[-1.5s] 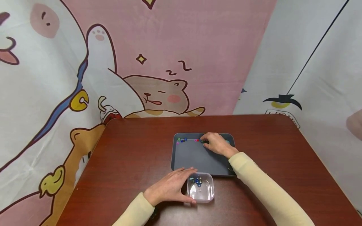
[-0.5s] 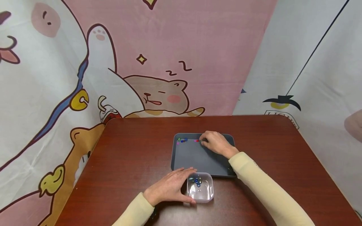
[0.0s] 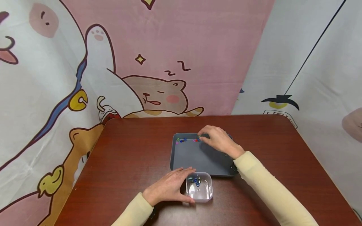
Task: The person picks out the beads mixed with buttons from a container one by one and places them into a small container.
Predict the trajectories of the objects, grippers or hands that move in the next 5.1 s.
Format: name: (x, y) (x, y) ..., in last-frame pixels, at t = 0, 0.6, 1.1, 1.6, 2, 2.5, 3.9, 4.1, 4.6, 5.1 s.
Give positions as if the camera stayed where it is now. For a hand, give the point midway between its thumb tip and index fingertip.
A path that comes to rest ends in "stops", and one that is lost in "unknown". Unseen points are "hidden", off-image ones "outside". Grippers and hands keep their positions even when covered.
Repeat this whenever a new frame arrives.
green glass bead: (199, 137) (202, 143) (202, 154) (203, 167) (203, 178) (205, 184) stops
right hand: (203, 138) (206, 145) (206, 156) (206, 169) (207, 180) (208, 186) (206, 145) (204, 142) stops

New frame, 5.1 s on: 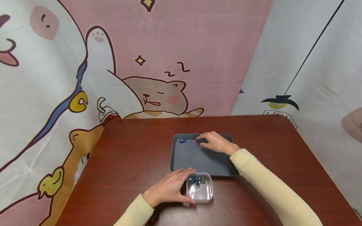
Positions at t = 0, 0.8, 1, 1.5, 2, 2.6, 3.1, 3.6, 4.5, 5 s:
blue glass bead: (199, 142) (199, 142) (199, 143) (199, 144) (200, 144) (200, 138) (202, 138) (206, 143) (209, 164) (207, 177)
right hand: (202, 142) (202, 143) (202, 143) (203, 144) (203, 144) (204, 139) (206, 139) (210, 144) (214, 167) (210, 179)

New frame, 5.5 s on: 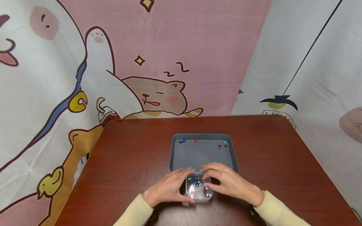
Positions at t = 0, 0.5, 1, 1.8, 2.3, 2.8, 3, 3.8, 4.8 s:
right hand: (208, 184) (207, 181) (211, 178) (220, 168) (231, 155) (234, 152) stops

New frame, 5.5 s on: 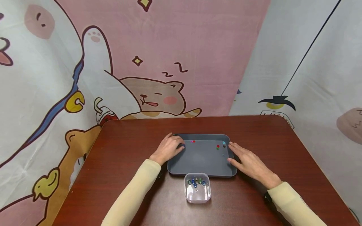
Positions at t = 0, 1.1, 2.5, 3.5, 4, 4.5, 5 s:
blue glass bead: (184, 145) (189, 161) (187, 187) stops
left hand: (188, 146) (194, 163) (196, 183) (182, 151) (181, 143) stops
right hand: (233, 154) (233, 154) (232, 154) (212, 182) (209, 188) stops

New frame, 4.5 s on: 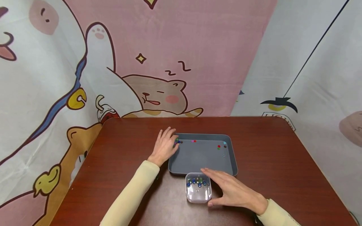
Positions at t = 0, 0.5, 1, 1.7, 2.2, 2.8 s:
green glass bead: (177, 139) (177, 139) (177, 141) (177, 142) (178, 143) (185, 152)
left hand: (182, 141) (182, 141) (181, 142) (180, 143) (181, 144) (188, 153)

